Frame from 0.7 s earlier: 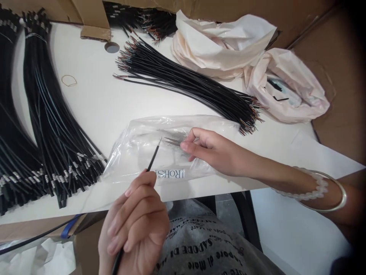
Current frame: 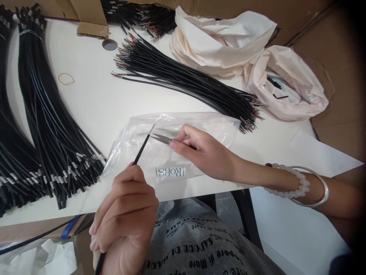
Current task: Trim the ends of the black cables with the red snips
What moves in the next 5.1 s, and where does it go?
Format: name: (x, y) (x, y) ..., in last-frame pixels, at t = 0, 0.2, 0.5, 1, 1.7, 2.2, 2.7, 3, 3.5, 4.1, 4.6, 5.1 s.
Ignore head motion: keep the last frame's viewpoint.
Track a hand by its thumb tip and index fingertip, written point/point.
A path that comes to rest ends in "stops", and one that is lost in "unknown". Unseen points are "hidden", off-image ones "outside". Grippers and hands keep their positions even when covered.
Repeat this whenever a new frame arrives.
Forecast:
single black cable: (133, 167) (133, 167) (134, 165) (135, 166) (138, 171) (140, 170) (145, 172) (154, 175) (155, 174) (154, 174) (152, 173) (155, 180)
left hand: (131, 172)/(102, 203) (130, 173)/(101, 204) (130, 174)/(102, 202) (132, 176)/(106, 203) (133, 180)/(112, 202) (135, 180)/(115, 202) (139, 183)/(119, 206) (157, 189)/(135, 199) (156, 182)/(138, 200) (155, 183)/(138, 204) (154, 180)/(139, 200) (158, 183)/(159, 200)
right hand: (166, 145)/(179, 147) (166, 144)/(179, 148) (165, 143)/(178, 148) (164, 144)/(177, 150) (165, 146)/(177, 149) (165, 146)/(177, 150) (170, 151)/(182, 153) (176, 145)/(188, 145) (175, 146)/(188, 146) (176, 148)/(188, 148) (177, 141)/(191, 141) (172, 148)/(184, 148)

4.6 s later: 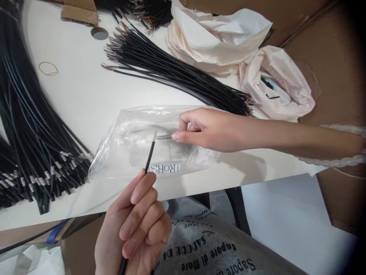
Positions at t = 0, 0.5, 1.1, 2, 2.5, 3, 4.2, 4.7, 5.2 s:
red snips: (173, 136) (171, 142) (171, 149) (172, 151) (182, 140) (179, 149) (180, 135) (169, 111) hidden
single black cable: (145, 173) (148, 180) (146, 180) (148, 181) (144, 186) (142, 194) hidden (130, 199) (129, 204)
left hand: (147, 180)/(130, 204) (151, 184)/(152, 202) (149, 186)/(149, 205) (151, 185)/(149, 209) (158, 203)/(154, 187) (141, 204)/(142, 186) unknown
right hand: (173, 139)/(187, 139) (166, 146)/(179, 146) (167, 151)/(177, 152) (166, 152)/(177, 154) (177, 144)/(191, 145) (177, 155)/(190, 155) (177, 141)/(191, 142) (156, 153)/(165, 121) unknown

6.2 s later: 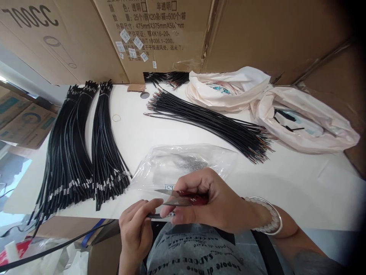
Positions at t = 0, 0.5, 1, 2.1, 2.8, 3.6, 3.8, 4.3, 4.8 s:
red snips: (184, 199) (190, 164) (193, 162) (199, 167) (202, 165) stops
single black cable: (152, 216) (165, 196) (167, 195) (162, 192) stops
left hand: (149, 209)/(162, 203) (164, 197)/(168, 216) (167, 196)/(168, 216) (159, 192)/(161, 211) (164, 193)/(167, 202) stops
right hand: (168, 242)/(172, 222) (171, 180)/(174, 178) (173, 177)/(176, 173) (189, 175)/(194, 164) (193, 175)/(197, 164) stops

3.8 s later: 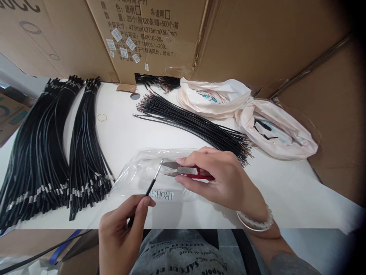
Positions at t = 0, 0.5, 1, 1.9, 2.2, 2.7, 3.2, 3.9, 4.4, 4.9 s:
red snips: (185, 170) (186, 170) (186, 170) (186, 170) (187, 170) (182, 178) (184, 177) (185, 179) (185, 179) (182, 176)
single black cable: (146, 196) (146, 196) (147, 195) (148, 195) (147, 195) (143, 203) (143, 203) (145, 202) (147, 202) (147, 200)
left hand: (148, 199)/(151, 208) (147, 200)/(150, 209) (149, 199)/(151, 208) (147, 198)/(151, 208) (146, 199)/(150, 208) (136, 199)/(138, 227) (138, 198)/(142, 224) (138, 197)/(144, 219) (142, 199)/(149, 220) (142, 195)/(147, 217)
right hand: (176, 179)/(181, 169) (177, 179)/(181, 169) (177, 179)/(180, 168) (177, 179)/(179, 166) (177, 179)/(179, 167) (175, 186)/(177, 176) (177, 185)/(179, 175) (178, 186)/(180, 176) (179, 186)/(183, 180) (174, 183)/(179, 174)

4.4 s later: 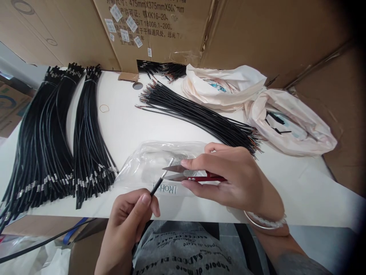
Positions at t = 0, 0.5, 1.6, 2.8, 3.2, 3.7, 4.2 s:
red snips: (191, 174) (188, 171) (175, 177) (182, 202) outside outside hidden
single black cable: (150, 196) (150, 193) (155, 189) (141, 208) outside outside outside
left hand: (145, 193)/(152, 214) (146, 189)/(150, 210) (155, 193)/(153, 209) (151, 204)/(147, 217) (134, 261)/(142, 256) outside unknown
right hand: (184, 182)/(189, 175) (180, 179)/(185, 169) (175, 176)/(179, 172) (177, 193)/(175, 193) (182, 267)/(176, 259) unknown

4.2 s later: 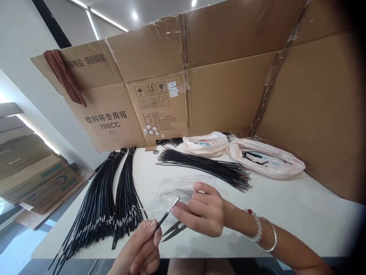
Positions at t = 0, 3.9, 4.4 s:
red snips: (180, 225) (208, 160) (194, 168)
single black cable: (157, 225) (163, 193) (169, 189)
left hand: (154, 220)/(158, 239) (161, 194)/(163, 192) (166, 197)/(168, 194)
right hand: (180, 206)/(174, 207) (202, 161)/(195, 163) (183, 175)/(184, 176)

